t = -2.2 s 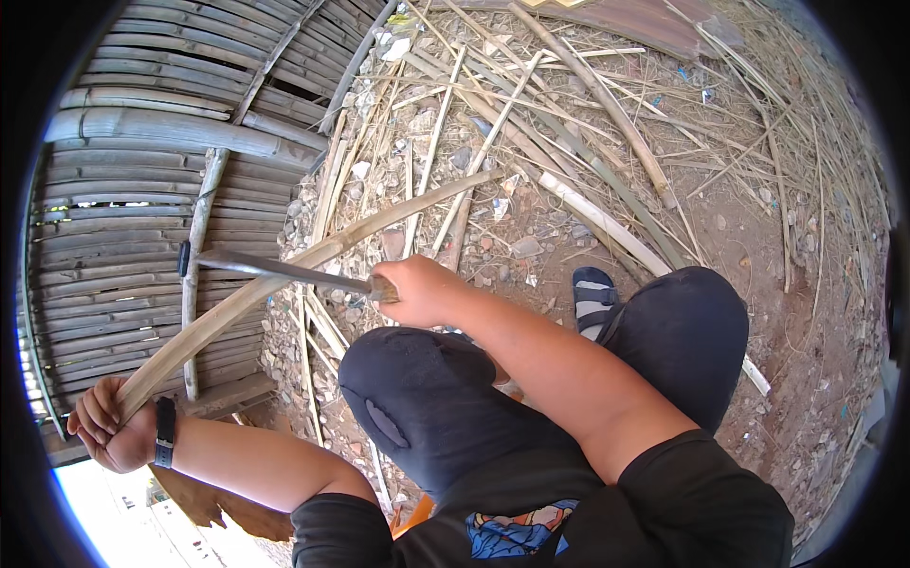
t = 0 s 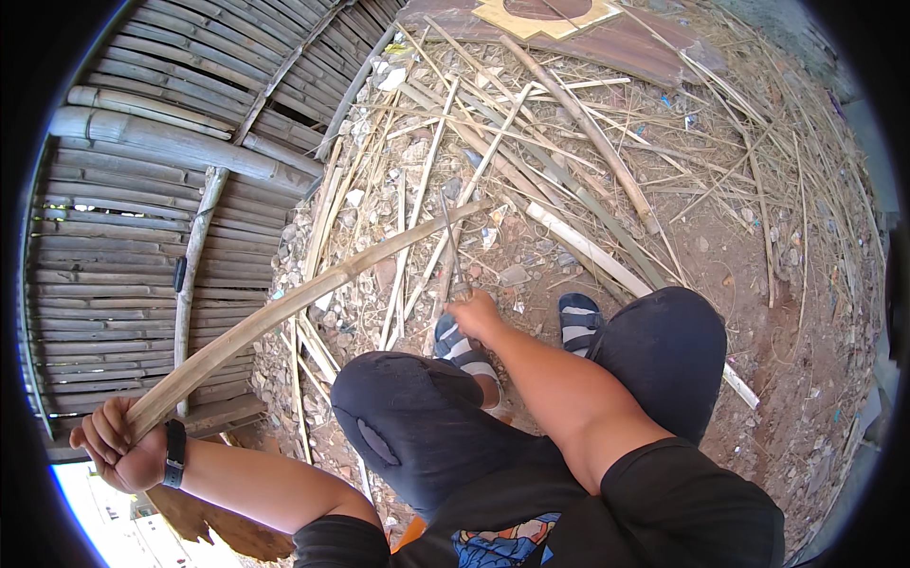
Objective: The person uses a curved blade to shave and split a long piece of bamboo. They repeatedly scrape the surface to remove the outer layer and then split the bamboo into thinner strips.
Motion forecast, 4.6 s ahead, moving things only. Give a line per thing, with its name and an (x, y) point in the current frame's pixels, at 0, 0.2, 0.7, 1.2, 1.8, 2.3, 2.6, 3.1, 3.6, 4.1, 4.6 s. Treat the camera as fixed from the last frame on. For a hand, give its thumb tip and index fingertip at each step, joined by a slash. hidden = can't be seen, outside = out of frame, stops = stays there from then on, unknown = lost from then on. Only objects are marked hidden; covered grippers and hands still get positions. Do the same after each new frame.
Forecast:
long split bamboo strip: (321, 285) (331, 294) (198, 313) (230, 368) (414, 100) (529, 24) (518, 97) (537, 130) (367, 136) (305, 239) (303, 264)
curved blade with wooden handle: (456, 260) (328, 292) (321, 123) (355, 149) (453, 53) (578, 7) (606, 22) (570, 110) (598, 90) (555, 209) (485, 235)
left hand: (88, 438)/(83, 442) (94, 462)/(93, 466) unknown
right hand: (442, 306)/(450, 297) (392, 324)/(396, 303) (329, 245)/(357, 198) (353, 272)/(364, 214) (414, 159)/(431, 159) (543, 46)/(519, 96) (610, 25)/(566, 62) (590, 56)/(536, 88) (650, 49)/(589, 81) (555, 210)/(554, 219) (473, 261)/(483, 266)

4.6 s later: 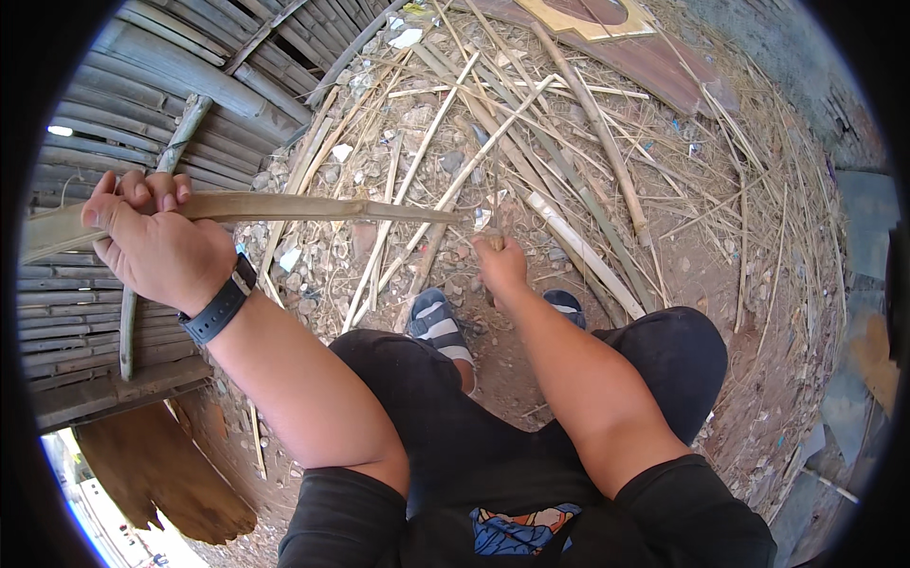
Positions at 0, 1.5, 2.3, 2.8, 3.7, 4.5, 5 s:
long split bamboo strip: (324, 207) (319, 232) (310, 239) (315, 235) (305, 241) (317, 227) (315, 228)
curved blade with wooden handle: (495, 213) (375, 231) (484, 265) (490, 269) (488, 272) (440, 234) (492, 255)
left hand: (90, 203)/(117, 176) (86, 245)/(115, 223) (97, 257)/(125, 234) (99, 262)/(128, 233) (103, 269)/(131, 234) (93, 272)/(121, 239) (107, 271)/(133, 238)
right hand: (477, 238)/(485, 244) (415, 294)/(421, 279) (485, 311)/(491, 303) (473, 315)/(485, 306) (490, 320)/(498, 317) (453, 295)/(464, 277) (489, 299)/(500, 294)

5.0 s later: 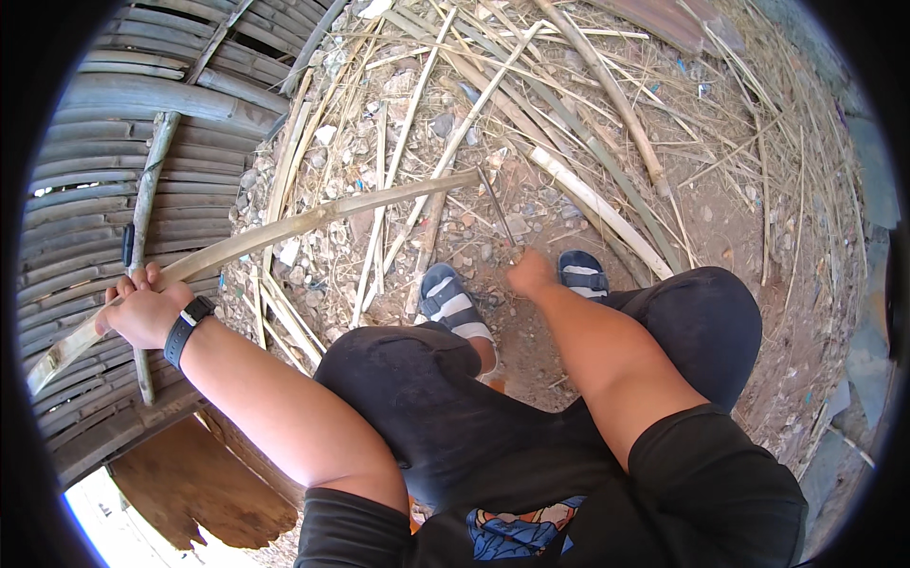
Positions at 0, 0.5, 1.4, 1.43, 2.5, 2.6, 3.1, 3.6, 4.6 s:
long split bamboo strip: (299, 223) (298, 223) (194, 194) (191, 195) (216, 223) (227, 211) (253, 208) (254, 215) (255, 225)
curved blade with wooden handle: (502, 220) (435, 213) (616, 75) (619, 77) (390, 117) (492, 56) (564, 40) (558, 66) (497, 66)
left hand: (95, 320)/(114, 280) (94, 321)/(113, 282) (138, 522)/(125, 486) (143, 526)/(128, 490) (107, 497)/(100, 460) (109, 499)/(107, 469) (110, 507)/(110, 484) (106, 508)/(104, 471) (110, 507)/(108, 479)
right hand: (503, 268)/(514, 261) (487, 263)/(497, 250) (626, 138)/(634, 129) (642, 141)/(651, 135) (498, 166)/(497, 133) (551, 129)/(554, 102) (593, 112)/(596, 86) (584, 127)/(587, 110) (564, 128)/(571, 109)

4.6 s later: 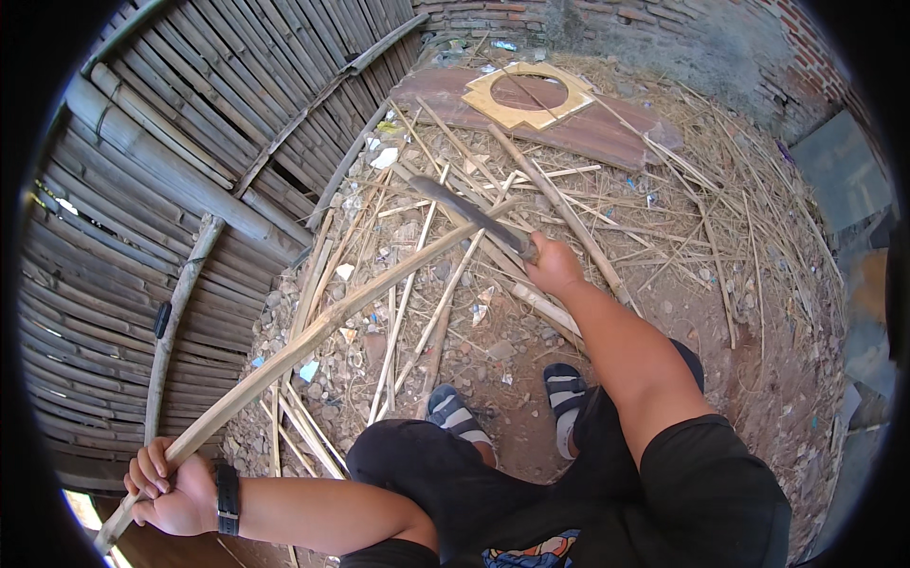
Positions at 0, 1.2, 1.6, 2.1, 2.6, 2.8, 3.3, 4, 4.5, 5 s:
long split bamboo strip: (320, 328) (341, 299) (326, 300) (337, 302) (350, 298) (341, 300) (339, 301) (343, 296) stops
curved blade with wooden handle: (483, 222) (396, 302) (379, 311) (364, 326) (372, 323) (393, 314) (357, 311) (397, 295) (433, 294) (423, 301)
left hand: (123, 507)/(137, 482) (181, 344)/(219, 299) (175, 350)/(227, 301) (176, 353)/(230, 305) (179, 358)/(236, 314) (178, 354)/(233, 311) (176, 358)/(232, 313) (183, 356)/(243, 305) (186, 353)/(249, 303) (180, 350)/(242, 306)
right hand: (534, 265)/(538, 249) (441, 348)/(455, 333) (431, 362)/(443, 341) (426, 368)/(431, 353) (429, 365)/(429, 349) (435, 370)/(435, 357) (414, 368)/(419, 354) (428, 359)/(431, 348) (446, 351)/(448, 342) (441, 358)/(445, 360)

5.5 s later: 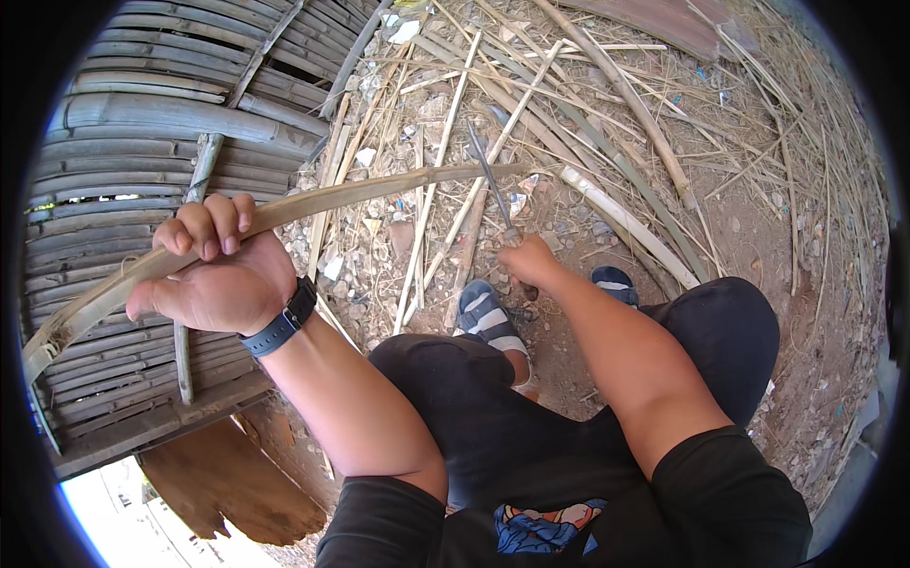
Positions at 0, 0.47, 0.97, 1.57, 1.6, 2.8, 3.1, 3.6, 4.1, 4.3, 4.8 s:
long split bamboo strip: (341, 195) (347, 194) (346, 204) (337, 210) (336, 208) (336, 219) (333, 220) (347, 200) (322, 232) (320, 229) (322, 222)
curved blade with wooden handle: (498, 196) (500, 227) (445, 196) (469, 208) (466, 207) (388, 216) (450, 205) (496, 199) (411, 233) (390, 230) (429, 197)
left hand: (123, 332)/(184, 253) (121, 329)/(182, 235) (114, 331)/(163, 258) (118, 324)/(162, 249) (118, 322)/(161, 248) (108, 330)/(151, 262) (112, 331)/(154, 266) (105, 321)/(158, 262) (137, 338)/(170, 288) (135, 334)/(169, 283) (122, 334)/(168, 280)
right hand: (501, 258)/(503, 254) (496, 258)/(497, 254) (466, 267)/(468, 257) (480, 271)/(487, 257) (475, 271)/(482, 258) (453, 275)/(457, 262) (472, 273)/(478, 273) (496, 261)/(500, 261) (458, 289)/(462, 279) (442, 290)/(445, 273) (460, 266)/(463, 261)

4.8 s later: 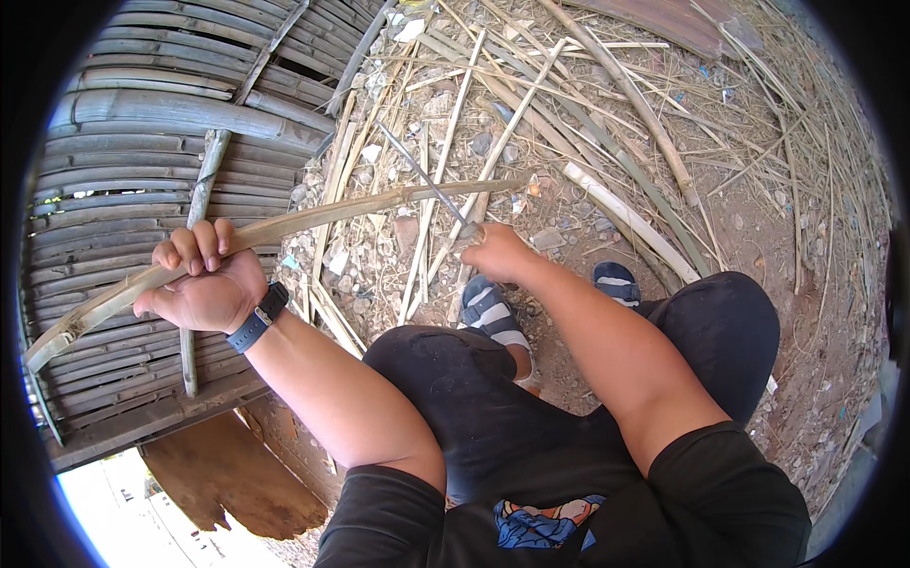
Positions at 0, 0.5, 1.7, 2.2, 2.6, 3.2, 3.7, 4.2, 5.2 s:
curved blade with wooden handle: (435, 190) (476, 195) (492, 216) (450, 190) (438, 202) (419, 197) (423, 196) (423, 198) (483, 215)
left hand: (130, 317)/(178, 265) (128, 315)/(175, 276) (133, 317)/(171, 255) (138, 303)/(171, 246) (140, 299)/(172, 242) (137, 294)/(167, 237) (138, 293)/(169, 239) (139, 290)/(169, 236) (143, 286)/(172, 239)
right hand: (465, 258)/(468, 254) (491, 256)/(494, 255) (497, 255)/(508, 252) (470, 236)/(489, 224) (461, 259)/(470, 243) (445, 260)/(464, 244) (447, 258)/(463, 242) (444, 259)/(464, 245) (482, 262)/(499, 250)

